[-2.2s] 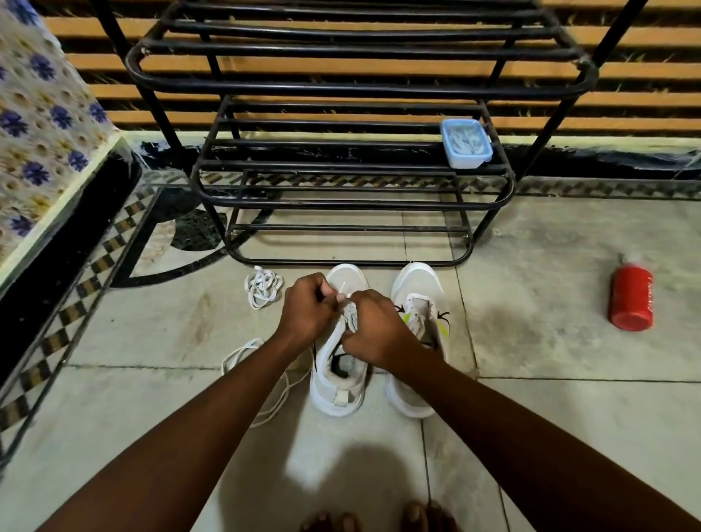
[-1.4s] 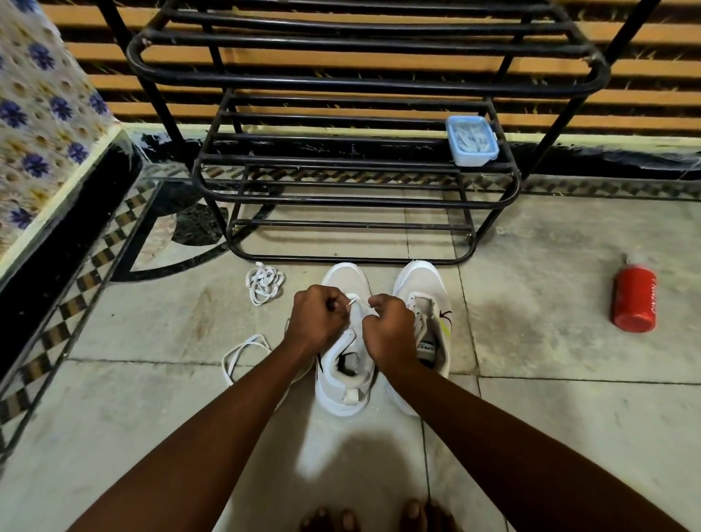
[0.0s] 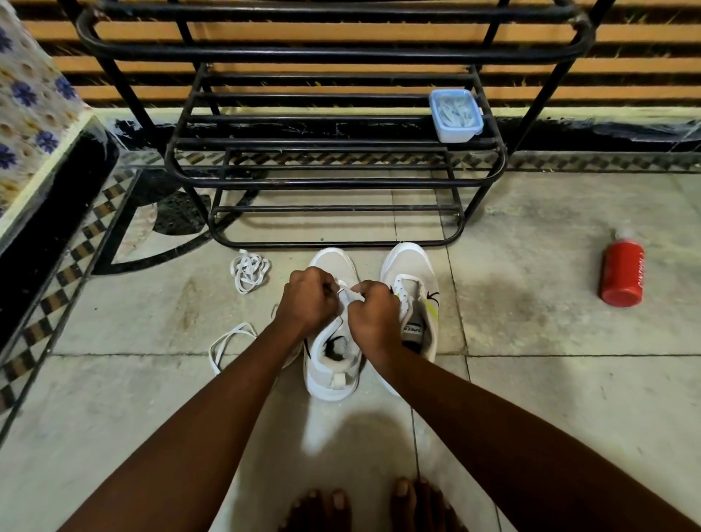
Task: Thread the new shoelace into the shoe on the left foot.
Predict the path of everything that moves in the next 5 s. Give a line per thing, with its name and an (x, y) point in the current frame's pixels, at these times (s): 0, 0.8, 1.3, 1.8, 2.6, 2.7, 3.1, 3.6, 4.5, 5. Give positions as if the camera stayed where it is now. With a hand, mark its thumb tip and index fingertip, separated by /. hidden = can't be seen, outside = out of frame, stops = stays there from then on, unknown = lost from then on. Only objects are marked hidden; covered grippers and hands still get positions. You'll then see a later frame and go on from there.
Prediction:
white shoelace: (235, 333) (235, 332) (236, 332) (238, 332) (332, 288) (332, 288) (375, 263) (386, 282) (379, 272) (377, 282)
left hand: (330, 299)/(340, 303) (328, 296)/(338, 291) (329, 290)/(340, 291) (338, 289)/(340, 284) (335, 298)/(339, 283) (337, 297)/(339, 283) (333, 296)/(342, 286) (335, 297)/(344, 288) (329, 298)/(332, 289) (332, 281)/(329, 275)
right hand: (360, 303)/(355, 290) (344, 305)/(350, 296) (349, 308)/(350, 293) (351, 307)/(350, 297) (353, 281)/(350, 281) (352, 279)/(347, 279) (446, 239)/(441, 231) (515, 247)/(510, 241) (466, 262)/(461, 251) (426, 272)/(431, 264)

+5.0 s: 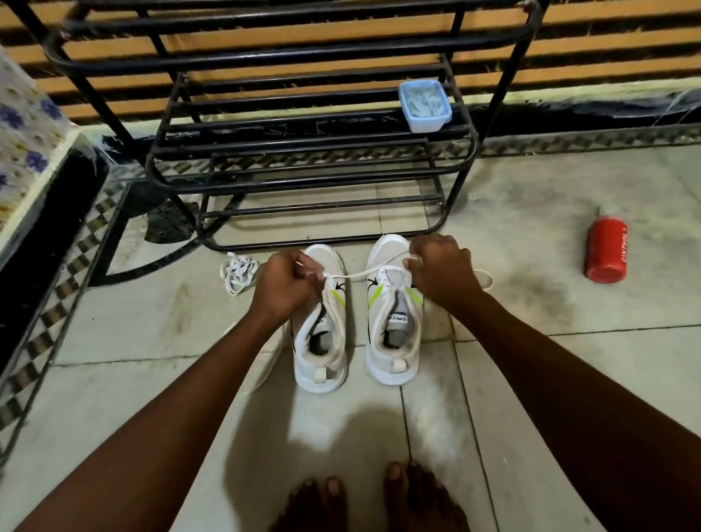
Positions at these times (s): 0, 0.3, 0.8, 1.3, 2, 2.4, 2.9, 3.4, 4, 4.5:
white shoelace: (361, 274) (305, 253) (302, 254) (311, 259) (409, 253) (403, 251) stops
left hand: (317, 276)/(314, 271) (296, 243)/(295, 241) (198, 304)/(201, 310) (289, 233)/(292, 226) (314, 305)/(307, 295) (292, 307)/(299, 288) (296, 310)/(305, 286) (299, 308)/(311, 299) (297, 311)/(309, 296) (298, 309)/(308, 291)
right hand: (409, 262)/(414, 254) (324, 270)/(307, 246) (384, 212)/(380, 221) (314, 249)/(311, 227) (323, 278)/(318, 280) (321, 278)/(314, 278) (317, 277)/(320, 277) (316, 284)/(306, 257) (319, 280)/(305, 259) (320, 280)/(312, 268)

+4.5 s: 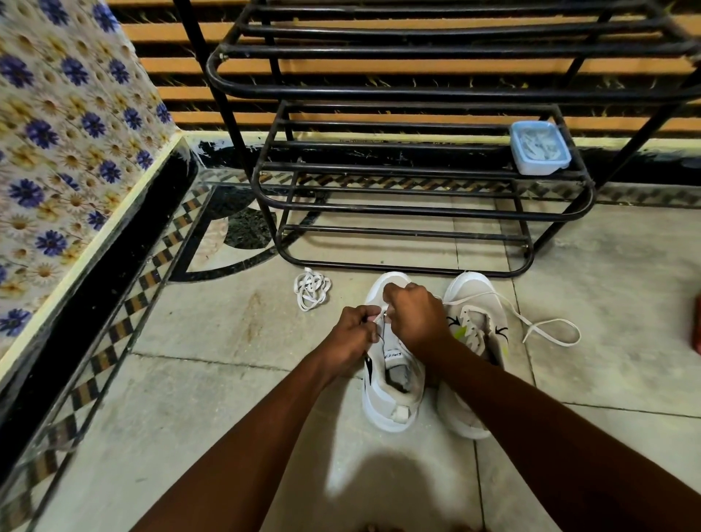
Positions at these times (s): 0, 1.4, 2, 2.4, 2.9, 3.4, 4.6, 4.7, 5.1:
white shoelace: (486, 293) (486, 295) (461, 300) (444, 312) (434, 311) (431, 311) (436, 316) (435, 317) (446, 314)
white sneaker with green accents: (392, 355) (392, 355) (396, 360) (401, 358) (403, 356) (403, 360) (405, 359) (405, 360) (413, 363)
left hand: (371, 337)/(383, 320) (373, 338)/(383, 317) (373, 315)/(382, 313) (338, 215)/(346, 218) (354, 247)/(358, 263) (375, 310)/(375, 301) (370, 263)/(374, 284) (365, 262)/(368, 281) (378, 274)/(372, 295)
right hand: (396, 310)/(389, 296) (393, 312)/(395, 310) (400, 335)/(411, 346) (393, 341)/(399, 343) (393, 341)/(398, 345) (392, 345)/(401, 360) (395, 341)/(401, 345) (396, 342)/(403, 346) (393, 340)/(396, 345)

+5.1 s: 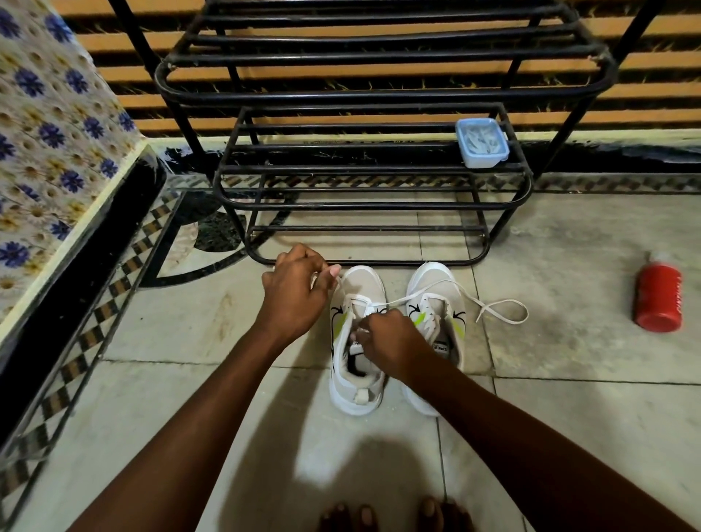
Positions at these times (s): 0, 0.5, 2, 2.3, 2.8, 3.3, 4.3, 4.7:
white shoelace: (400, 301) (362, 298) (395, 150) (398, 113) (397, 107) (387, 101) stops
left hand: (335, 266)/(331, 286) (330, 224)/(320, 258) outside outside outside outside outside outside
right hand: (356, 329)/(360, 335) (396, 303)/(388, 284) outside outside outside outside outside outside

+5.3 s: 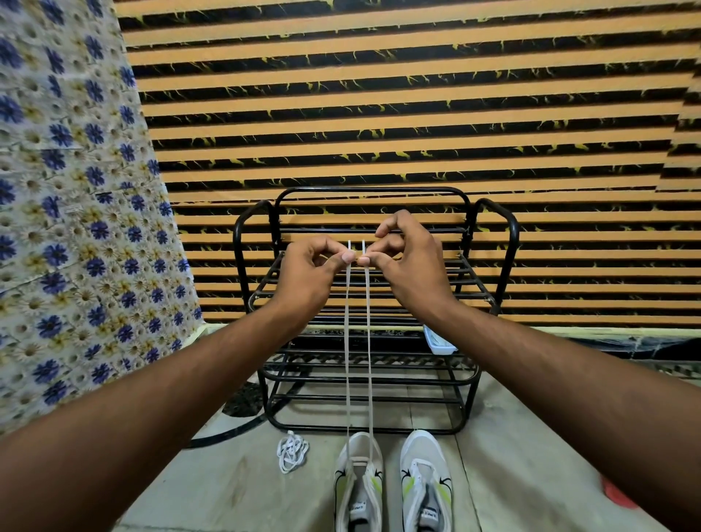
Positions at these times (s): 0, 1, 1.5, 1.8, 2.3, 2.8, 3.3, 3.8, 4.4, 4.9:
white shoelace: (368, 346) (383, 460) (361, 460) (354, 463) (348, 468) (346, 474) (379, 468) (345, 454) (328, 445) (333, 454)
white sneaker with green accents: (359, 489) (359, 489) (360, 473) (359, 480) (354, 486) stops
left hand: (350, 251)/(353, 258) (352, 435)/(343, 443) (356, 485)/(347, 471) (348, 482)/(349, 476) (342, 493)/(347, 477) (343, 486)/(350, 471) (350, 472)/(351, 473) (313, 414)/(319, 411) (318, 397)/(322, 413) (331, 430)/(332, 436)
right hand: (365, 253)/(379, 234) (402, 406)/(398, 410) (378, 463)/(373, 464) (376, 476)/(365, 472) (366, 474)/(357, 470) (363, 467)/(351, 469) (362, 498)/(366, 500) (359, 494)/(364, 496) stops

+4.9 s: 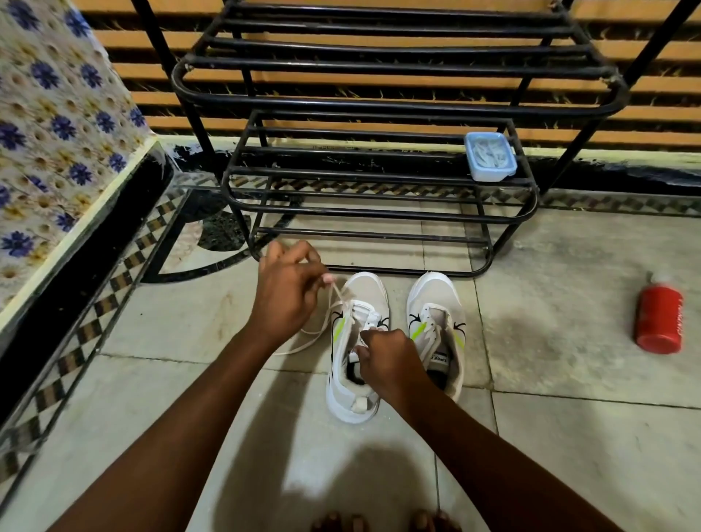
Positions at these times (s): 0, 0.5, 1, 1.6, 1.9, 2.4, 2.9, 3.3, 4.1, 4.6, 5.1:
white shoelace: (330, 302) (323, 325) (324, 344) (307, 342) (307, 342) (293, 325) stops
left hand: (327, 275)/(329, 282) (308, 319)/(309, 322) (305, 336)/(315, 329) (287, 332)/(296, 320) (291, 295)/(299, 296) (349, 312)/(360, 318) (349, 316)/(364, 319) (347, 315)/(356, 317) (352, 308)/(360, 309) (356, 311)/(363, 312) (363, 315)/(364, 312)
right hand: (358, 343)/(364, 342) (363, 345)/(365, 343) (356, 344)/(367, 335) (355, 344)/(365, 330) (356, 338)/(370, 332) (383, 328)/(383, 314) (387, 327)/(382, 312) (388, 328)/(380, 315) (389, 327)/(382, 313) (388, 328)/(381, 313) (384, 326)/(380, 313)

